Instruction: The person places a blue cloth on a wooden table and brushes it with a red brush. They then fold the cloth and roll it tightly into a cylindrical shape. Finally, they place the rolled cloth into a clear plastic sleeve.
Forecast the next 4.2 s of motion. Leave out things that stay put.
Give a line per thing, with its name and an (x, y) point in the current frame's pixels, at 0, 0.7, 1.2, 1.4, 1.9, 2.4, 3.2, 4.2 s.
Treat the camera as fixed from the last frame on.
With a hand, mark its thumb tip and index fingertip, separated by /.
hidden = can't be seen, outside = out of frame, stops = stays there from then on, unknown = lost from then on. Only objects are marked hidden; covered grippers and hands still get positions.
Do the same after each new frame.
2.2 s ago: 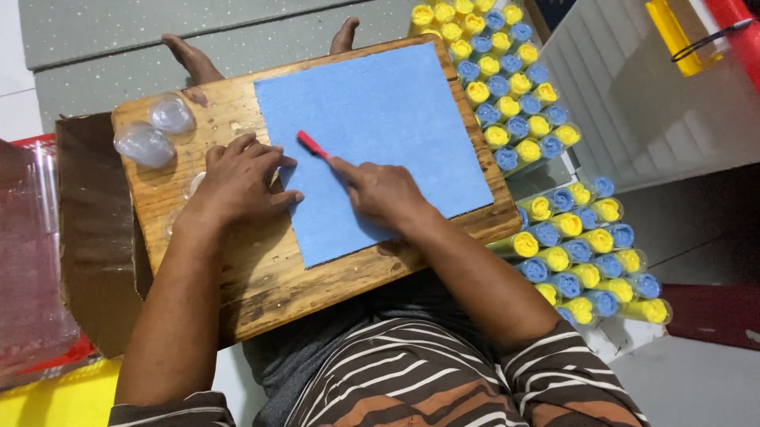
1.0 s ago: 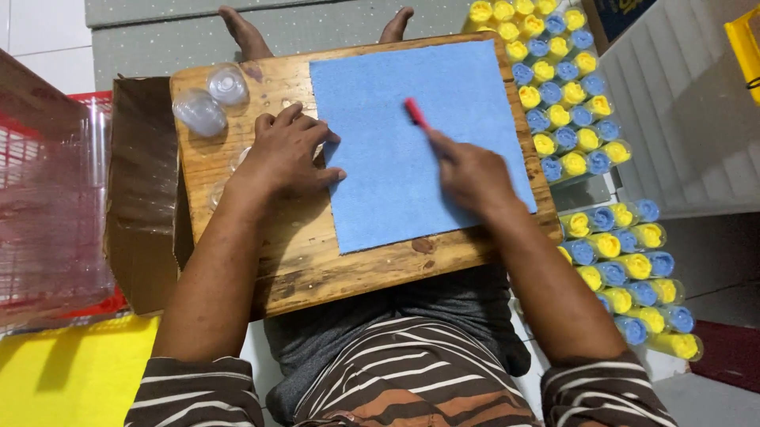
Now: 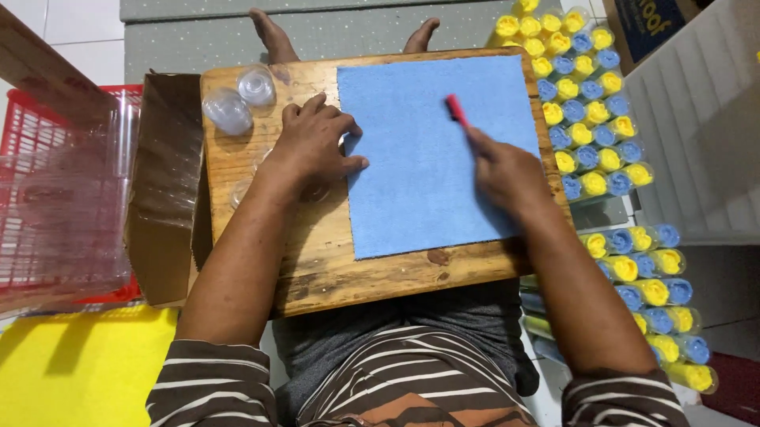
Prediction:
red brush: (463, 122) (369, 125) (522, 115) (535, 88) (423, 112) (501, 88) (530, 93) (534, 66)
left hand: (363, 162)/(357, 137) (359, 151)/(353, 126) (359, 151)/(354, 126) (361, 145)/(356, 124) (362, 144)/(354, 116) (359, 148)/(357, 108) (357, 152)/(353, 102) (361, 151)/(355, 97)
right hand: (480, 160)/(463, 133) (397, 162)/(376, 132) (533, 147)/(522, 121) (534, 128)/(528, 99) (440, 135)/(424, 120) (506, 128)/(500, 100) (534, 122)/(529, 99) (537, 107)/(528, 79)

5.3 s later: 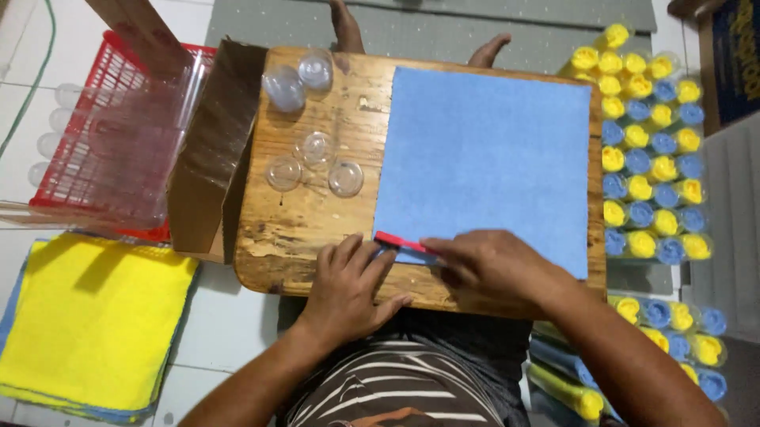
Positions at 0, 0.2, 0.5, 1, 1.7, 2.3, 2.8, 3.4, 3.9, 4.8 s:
red brush: (411, 246) (413, 241) (413, 223) (436, 64) (428, 224) (456, 50) (444, 224) (471, 62) (460, 220) (472, 231)
left hand: (410, 298)/(396, 252) (409, 296)/(390, 255) (412, 290)/(389, 252) (413, 289)/(391, 251) (430, 295)/(409, 249) (431, 297)/(411, 250) (441, 295)/(419, 244) (449, 299)/(425, 248) (462, 297)/(441, 249) (479, 299)/(456, 241)
right hand: (447, 264)/(423, 238) (446, 269)/(423, 234) (442, 238)/(423, 218) (462, 77)/(450, 67) (462, 232)/(440, 220) (482, 74)/(468, 61) (478, 238)/(456, 225) (498, 82)/(486, 72) (497, 225)/(471, 216) (514, 235)/(488, 223)

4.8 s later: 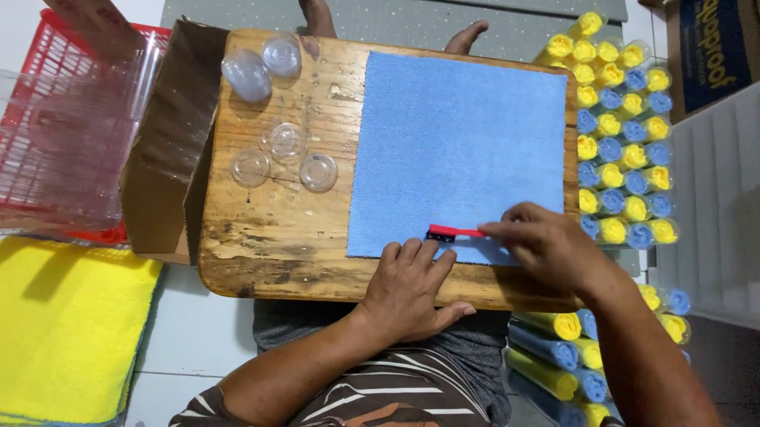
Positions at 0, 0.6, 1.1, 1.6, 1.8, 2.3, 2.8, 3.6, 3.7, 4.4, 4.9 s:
red brush: (465, 232) (500, 72) (485, 237) (508, 101) (520, 64) (503, 235) (535, 71) (525, 176) (530, 137) (524, 236) (556, 79)
left hand: (474, 305)/(451, 245) (476, 305)/(455, 249) (489, 309)/(467, 250) (491, 304)/(470, 250) (493, 306)/(469, 249) (497, 301)/(480, 248) (504, 300)/(484, 250) (516, 307)/(494, 258) (518, 307)/(497, 256) (525, 305)/(506, 250) (525, 303)/(509, 252)
right hand: (508, 237)/(483, 225) (525, 86)/(518, 77) (530, 243)/(500, 231) (543, 116)/(527, 105) (544, 79)/(539, 70) (545, 247)/(521, 236) (563, 85)/(553, 75) (562, 186)/(542, 178) (558, 150)/(548, 146) (563, 246)/(543, 235) (579, 90)/(576, 85)

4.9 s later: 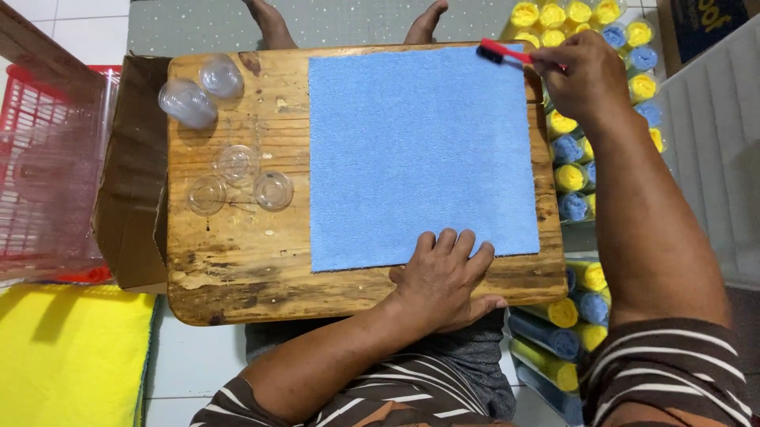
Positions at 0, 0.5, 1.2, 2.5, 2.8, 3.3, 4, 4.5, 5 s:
red brush: (517, 56) (514, 221) (536, 72) (558, 235) (385, 253) (292, 235) (286, 220) stops
left hand: (504, 297)/(484, 245) (513, 288)/(493, 239) (511, 285)/(495, 239) (514, 286)/(502, 242) (400, 272)/(410, 272) (299, 244)/(288, 228) (338, 273)/(331, 254) (330, 260)/(329, 256) (331, 263)/(325, 263)
right hand: (542, 64)/(538, 59) (550, 224)/(535, 217) (559, 93)/(555, 86) (569, 267)/(566, 249) (434, 290)/(429, 273) (502, 255)/(506, 238) (512, 257)/(512, 242) (517, 245)/(520, 239) (521, 248)/(524, 240)

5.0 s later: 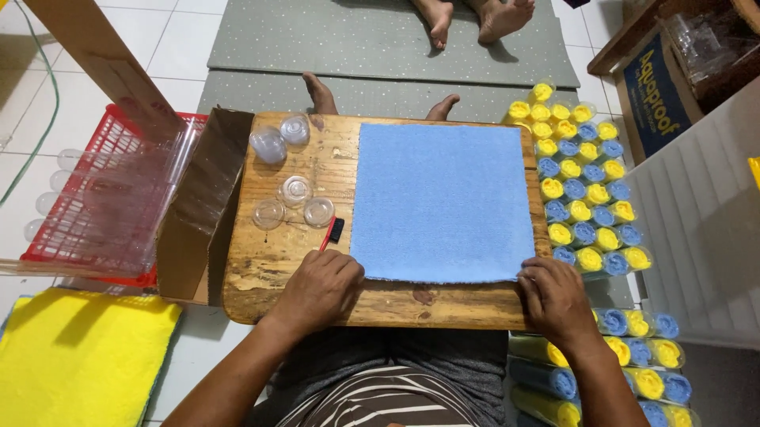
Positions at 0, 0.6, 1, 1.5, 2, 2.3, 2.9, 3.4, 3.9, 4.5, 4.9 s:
red brush: (325, 241) (325, 241) (325, 241) (325, 241) (330, 233) (333, 229) (335, 246) (396, 255) (405, 288) (439, 290) (597, 289)
blue cloth: (442, 200) (545, 301) (475, 255) (458, 227) (456, 219) (455, 223) (442, 225) stops
left hand: (360, 280)/(355, 279) (338, 275)/(332, 283) (377, 164)/(374, 168) (373, 142)/(372, 143) (385, 173)/(379, 163) (342, 256)/(323, 240) (334, 263)/(325, 268) (401, 275)/(402, 271) (370, 301)/(373, 278) stops
right hand: (522, 282)/(524, 276) (740, 287)/(734, 275) (577, 163)/(572, 156) (518, 149)/(517, 143) (515, 143)/(514, 138) (520, 138)/(520, 133) (442, 231)/(443, 219) (405, 298)/(401, 258) (421, 319)/(410, 289) (458, 324)/(444, 293) (587, 324)/(595, 292)

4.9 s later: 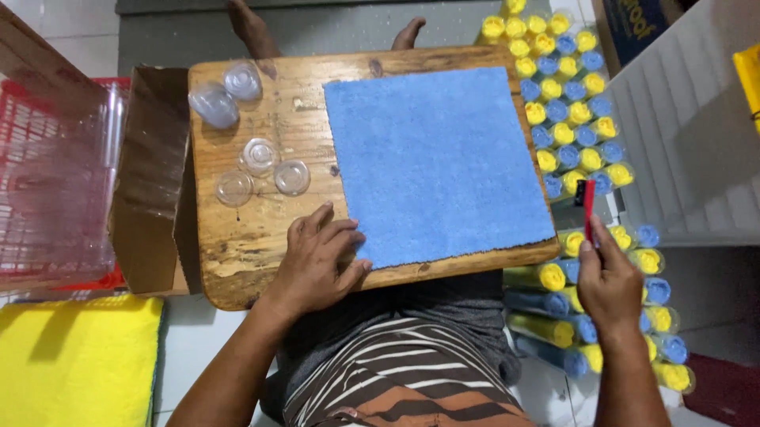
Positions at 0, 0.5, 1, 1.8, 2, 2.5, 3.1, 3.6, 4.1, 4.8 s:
red brush: (589, 215) (384, 242) (497, 223) (380, 235) (399, 234) (572, 209) (380, 226) (517, 207) (472, 191) (525, 194)
left hand: (367, 266)/(359, 242) (367, 265)/(362, 242) (369, 264)/(363, 240) (369, 265)/(364, 237) (369, 265)/(364, 236) (367, 266)/(359, 236) (370, 257)/(365, 228) (369, 257)/(364, 229) (368, 245)/(365, 221) (367, 242)/(361, 214)
right hand: (580, 251)/(586, 218) (410, 270)/(388, 248) (513, 263)/(504, 233) (407, 264)/(384, 237) (425, 266)/(407, 240) (574, 242)/(572, 217) (411, 255)/(388, 230) (531, 243)/(519, 213) (488, 225)/(478, 197) (537, 230)/(528, 202)

